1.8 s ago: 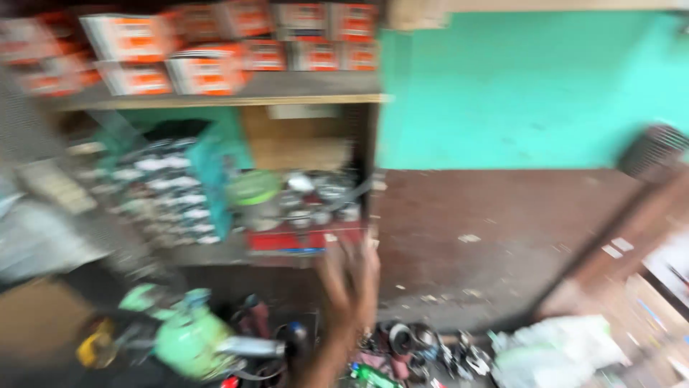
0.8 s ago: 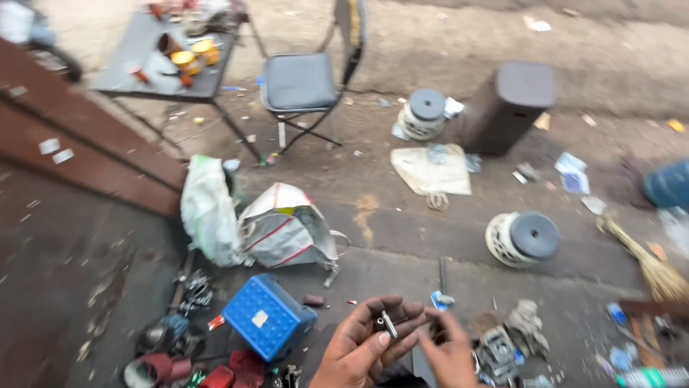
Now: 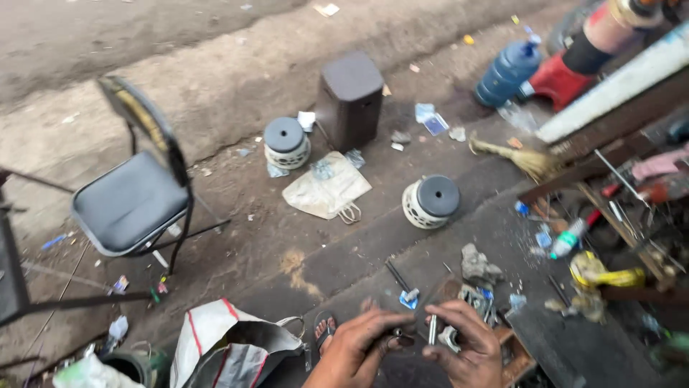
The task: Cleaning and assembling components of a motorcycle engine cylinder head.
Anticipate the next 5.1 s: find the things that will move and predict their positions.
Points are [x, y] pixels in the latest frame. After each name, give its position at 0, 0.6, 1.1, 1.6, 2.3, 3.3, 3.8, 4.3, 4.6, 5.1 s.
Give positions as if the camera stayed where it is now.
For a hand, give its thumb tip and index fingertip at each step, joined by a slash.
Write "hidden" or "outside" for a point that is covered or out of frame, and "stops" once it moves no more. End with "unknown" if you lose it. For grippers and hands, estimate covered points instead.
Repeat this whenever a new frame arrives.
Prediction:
shiny metal valve guide: [432, 330] [458, 229] [525, 184] [562, 135] [574, 88] [550, 165] hidden hidden hidden hidden
small metal valve guide sleeve: [396, 332] [485, 215] [565, 109] [611, 53] [629, 11] hidden hidden hidden hidden hidden
left hand: [392, 340]/[408, 318] [453, 193]/[467, 177] [547, 115]/[570, 100] [593, 57]/[617, 46] [615, 15]/[637, 4] [562, 163]/[552, 171] unknown
right hand: [420, 353]/[426, 309] [451, 237]/[462, 221] [518, 182]/[524, 180] [554, 135]/[576, 135] [571, 91]/[591, 89] [547, 162]/[576, 186] [444, 278]/[447, 286] [523, 320]/[518, 326] [529, 321]/[538, 333] [496, 299]/[496, 300]

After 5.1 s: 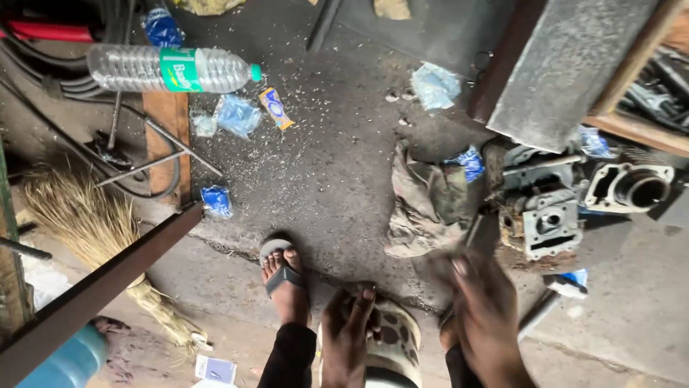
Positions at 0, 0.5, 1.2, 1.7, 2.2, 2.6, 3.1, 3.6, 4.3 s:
thin-stemmed engine valve: hidden [442, 318] [446, 325] [431, 297] [452, 277] [468, 262] [470, 250] [464, 251] [453, 262]
left hand: [368, 292]/[374, 296] [429, 315]/[435, 305] [435, 320]/[438, 315] [425, 285]/[427, 288] [424, 239]/[422, 254] [382, 115]/[368, 103] [388, 105]/[386, 120] [413, 148]/[411, 154] [402, 111]/[404, 99]
right hand: [456, 265]/[447, 253] [451, 330]/[452, 316] [455, 331]/[455, 322] [445, 304]/[446, 283] [451, 300]/[446, 285] [476, 286]/[471, 281] [476, 275]/[454, 269] [470, 278]/[450, 270] [458, 285]/[439, 279]

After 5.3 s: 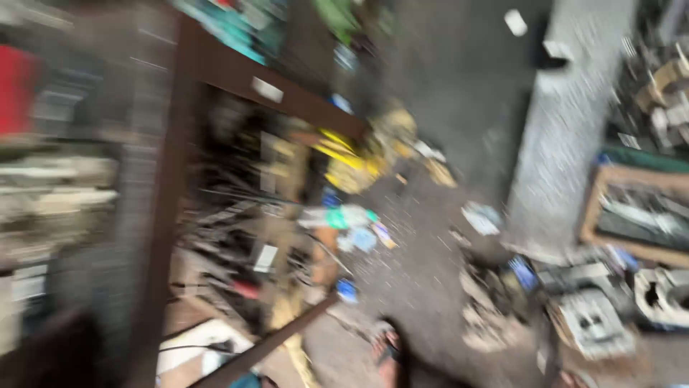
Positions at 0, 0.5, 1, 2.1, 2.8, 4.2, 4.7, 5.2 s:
grimy finned cylinder head: [54, 210] [54, 210] [54, 210] [77, 249] [96, 234] hidden hidden hidden

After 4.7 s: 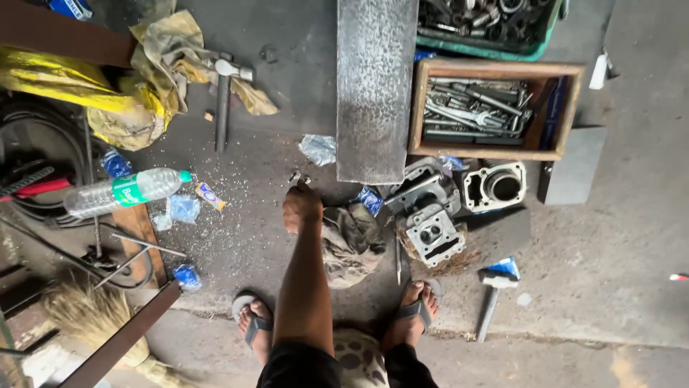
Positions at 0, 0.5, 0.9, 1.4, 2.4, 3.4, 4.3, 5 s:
left hand: [304, 177]/[305, 195] outside unknown

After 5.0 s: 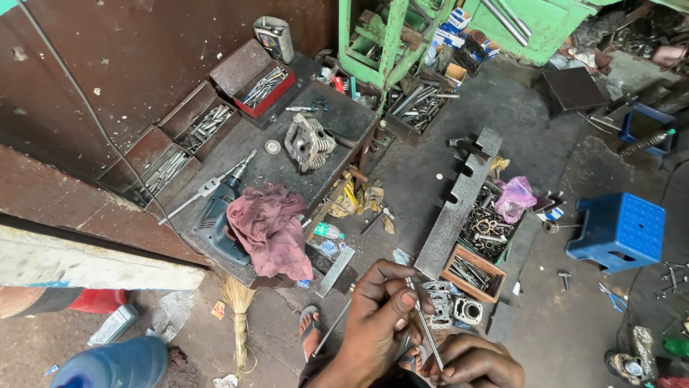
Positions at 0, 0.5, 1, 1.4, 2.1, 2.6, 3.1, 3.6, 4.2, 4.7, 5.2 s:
shiny metal valve guide: [412, 291] [434, 313] [366, 260] [412, 293] [359, 282] [325, 275] [329, 268] [325, 274] [273, 241] [217, 227] [193, 193]
thin-stemmed engine valve: [430, 338] [440, 334] [432, 360] [431, 339] [374, 328] [335, 321] [342, 313] [338, 304] [283, 284] [235, 277] [208, 258]
left hand: [410, 293]/[413, 277] [432, 312]/[429, 284] [354, 248]/[354, 239] [407, 286]/[410, 274] [316, 241]/[317, 234] [319, 273]/[327, 264] [336, 272]/[333, 259] [333, 284]/[324, 258] [274, 255]/[277, 244] [215, 239]/[222, 229] [189, 182]/[196, 174]
right hand: [448, 379]/[452, 370] [442, 351]/[450, 344] [481, 366]/[467, 377] [442, 380]/[454, 369] unknown

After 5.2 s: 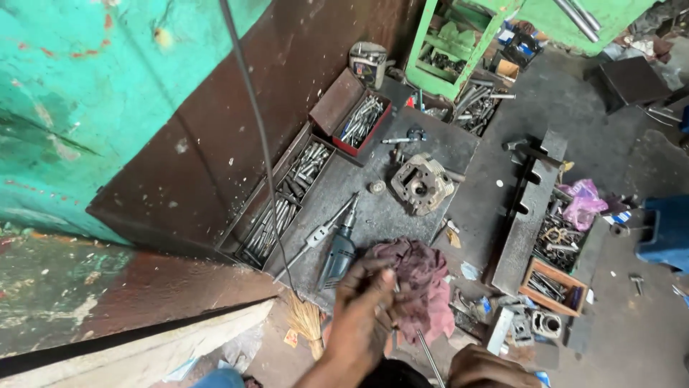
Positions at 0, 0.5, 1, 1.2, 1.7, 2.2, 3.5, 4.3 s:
shiny metal valve guide: [395, 286] [433, 310] [430, 296] [429, 293] [436, 291] [421, 276] [405, 268] [423, 281]
thin-stemmed engine valve: [431, 361] [464, 359] [455, 337] [445, 325] [438, 310] [425, 305] [414, 312] [429, 315]
left hand: [390, 274]/[389, 261] [442, 315]/[432, 303] [435, 298]/[427, 288] [434, 294]/[428, 283] [433, 300]/[433, 265] [422, 282]/[425, 262] [406, 277]/[407, 257] [420, 286]/[421, 266]
right hand: [439, 382]/[440, 378] outside/[487, 382] [471, 375]/[474, 364] [458, 350]/[460, 346] [430, 326]/[442, 320] [424, 335]/[435, 328] [424, 347]/[431, 341] [437, 348]/[442, 342]

